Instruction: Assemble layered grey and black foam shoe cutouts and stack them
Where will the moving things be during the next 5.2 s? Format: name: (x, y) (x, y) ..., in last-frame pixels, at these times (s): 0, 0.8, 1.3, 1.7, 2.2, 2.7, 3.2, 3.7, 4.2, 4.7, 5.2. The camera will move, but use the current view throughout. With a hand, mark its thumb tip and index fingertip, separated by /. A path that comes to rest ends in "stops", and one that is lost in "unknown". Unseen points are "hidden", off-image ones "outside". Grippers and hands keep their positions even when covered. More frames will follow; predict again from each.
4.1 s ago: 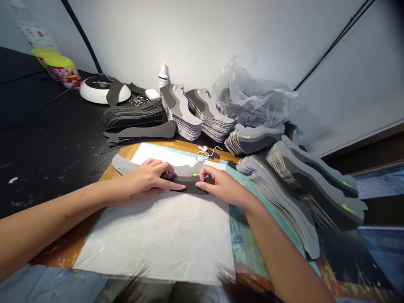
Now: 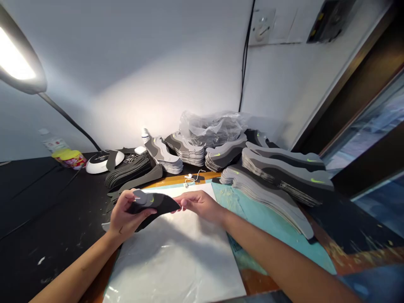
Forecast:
grey and black layered foam shoe panel: (146, 205) (150, 212) (153, 214) (155, 206) (160, 192) (161, 179) (142, 196) (135, 194) (154, 201) (260, 199) (222, 219)
left hand: (155, 208)/(140, 202) (155, 212)/(149, 204) (157, 212)/(153, 204) (161, 215)/(146, 192) (153, 195)/(141, 178) (148, 214)/(149, 217) (157, 199)/(160, 228) (154, 201)/(151, 224) (156, 221)/(156, 232) (149, 208)/(159, 207) (149, 209)/(158, 207)
right hand: (182, 203)/(169, 207) (183, 222)/(156, 216) (177, 225)/(157, 215) (181, 204)/(183, 215) (190, 183)/(193, 190) (189, 181)/(193, 187) (172, 204)/(170, 206) (171, 204)/(173, 207) (204, 203)/(209, 192) (234, 150)/(234, 144) (217, 231)/(213, 198)

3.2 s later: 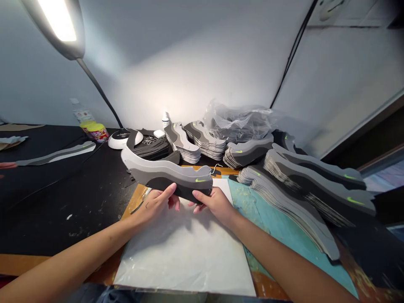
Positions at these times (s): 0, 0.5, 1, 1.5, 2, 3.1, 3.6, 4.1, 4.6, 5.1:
grey and black layered foam shoe panel: (166, 178) (162, 175) (184, 182) (294, 200) (240, 212) (288, 192) (291, 197) stops
grey foam shoe panel with green logo: (56, 155) (56, 155) (56, 155) (56, 155) (56, 155) (56, 155) (56, 155) (67, 175) (73, 187) (76, 196)
left hand: (176, 184)/(175, 211) (173, 185)/(166, 205) (175, 205)/(171, 214) (169, 191)/(177, 191) (169, 191)/(175, 192) (174, 198)/(176, 205) (151, 159)/(156, 162) unknown
right hand: (191, 191)/(186, 192) (190, 191)/(189, 194) (224, 197)/(229, 187) (270, 148)/(270, 141) (229, 226)/(229, 193) (269, 186)/(273, 176) (232, 186)/(228, 179) (216, 197)/(210, 198) (216, 202)/(209, 204) (218, 204)/(210, 206)

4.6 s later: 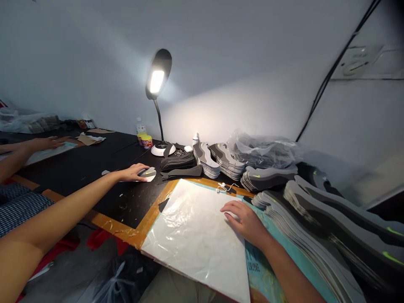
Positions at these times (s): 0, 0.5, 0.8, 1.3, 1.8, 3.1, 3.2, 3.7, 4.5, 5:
grey foam shoe panel with green logo: (131, 174) (133, 181) (178, 198) (202, 207) (196, 204) (195, 196) stops
black foam shoe cutout: (183, 172) (183, 172) (183, 172) (183, 172) (186, 171) (194, 209) (193, 209) (194, 210) stops
left hand: (149, 180)/(150, 168) (150, 179)/(152, 165) (191, 205)/(197, 177) (216, 214)/(219, 193) (196, 178)/(194, 171) (195, 213)/(201, 208) (195, 214)/(201, 208) (195, 216)/(202, 211) stops
right hand: (227, 213)/(221, 213) (229, 216)/(221, 215) (228, 214)/(221, 214) (221, 222)/(218, 207) (218, 224)/(217, 213) (220, 213)/(217, 208) (218, 216)/(217, 210) (218, 218)/(216, 213) (219, 221)/(216, 215) (219, 221)/(216, 216)

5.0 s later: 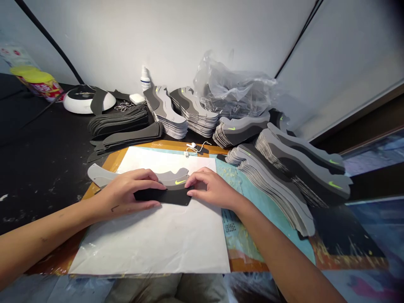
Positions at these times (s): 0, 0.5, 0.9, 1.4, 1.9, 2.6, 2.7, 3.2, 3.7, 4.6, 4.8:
grey foam shoe panel with green logo: (142, 179) (142, 179) (142, 178) (142, 178) (142, 179) (145, 182) (145, 183) (146, 183) (148, 183) (152, 178) (152, 178)
left hand: (158, 201)/(166, 190) (159, 201)/(167, 190) (159, 200)/(167, 191) (158, 200)/(166, 190) (159, 201)/(166, 191) (160, 195)/(165, 194) (160, 195)/(165, 195) (161, 196)/(166, 196) (161, 196)/(167, 192) (158, 188)/(161, 184) (158, 188)/(161, 186)
right hand: (190, 193)/(186, 189) (191, 186)/(188, 185) (191, 185)/(188, 187) (188, 185)/(191, 185) (182, 196)/(186, 197) (179, 203)/(172, 196) (180, 203)/(172, 197) (177, 197)/(181, 197) (184, 193)/(192, 194) (172, 188)/(181, 190) (172, 187)/(181, 190)

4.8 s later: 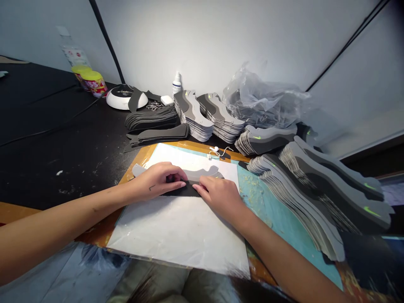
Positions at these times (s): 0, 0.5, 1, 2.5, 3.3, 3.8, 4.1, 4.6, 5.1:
left hand: (185, 184)/(186, 182) (186, 185)/(184, 185) (183, 185)/(186, 184) (180, 198)/(186, 187) (180, 191)/(184, 180) (172, 180)/(184, 176) (173, 180)/(184, 176) (184, 204)/(201, 184) (183, 195)/(201, 180)
right hand: (195, 185)/(203, 189) (193, 191)/(190, 188) (192, 192)/(187, 188) (196, 190)/(190, 182) (188, 229)/(179, 190) (185, 238)/(173, 194) (186, 243)/(175, 189) (202, 187)/(197, 165) (206, 185)/(201, 169)

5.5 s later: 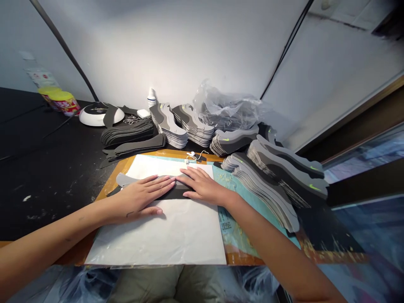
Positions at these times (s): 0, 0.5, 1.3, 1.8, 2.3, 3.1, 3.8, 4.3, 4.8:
grey foam shoe panel with green logo: (161, 182) (163, 182) (158, 182) (156, 182) (161, 179) (170, 150) (156, 146) (157, 150) (166, 156)
black foam shoe cutout: (168, 193) (169, 194) (166, 192) (164, 192) (167, 189) (175, 164) (162, 161) (163, 164) (170, 165)
left hand: (163, 211)/(177, 183) (164, 211)/(177, 184) (185, 193)/(189, 186) (186, 192)/(189, 187) (171, 163)/(174, 161) (181, 171)/(184, 181) (174, 164)/(181, 179) (178, 168)/(181, 179) (181, 167)/(182, 182)
right hand: (184, 194)/(177, 177) (182, 202)/(173, 180) (193, 197)/(186, 185) (194, 189)/(189, 184) (191, 197)/(189, 177) (203, 164)/(204, 156) (189, 176)/(197, 169) (193, 174)/(196, 178) (194, 171)/(195, 181)

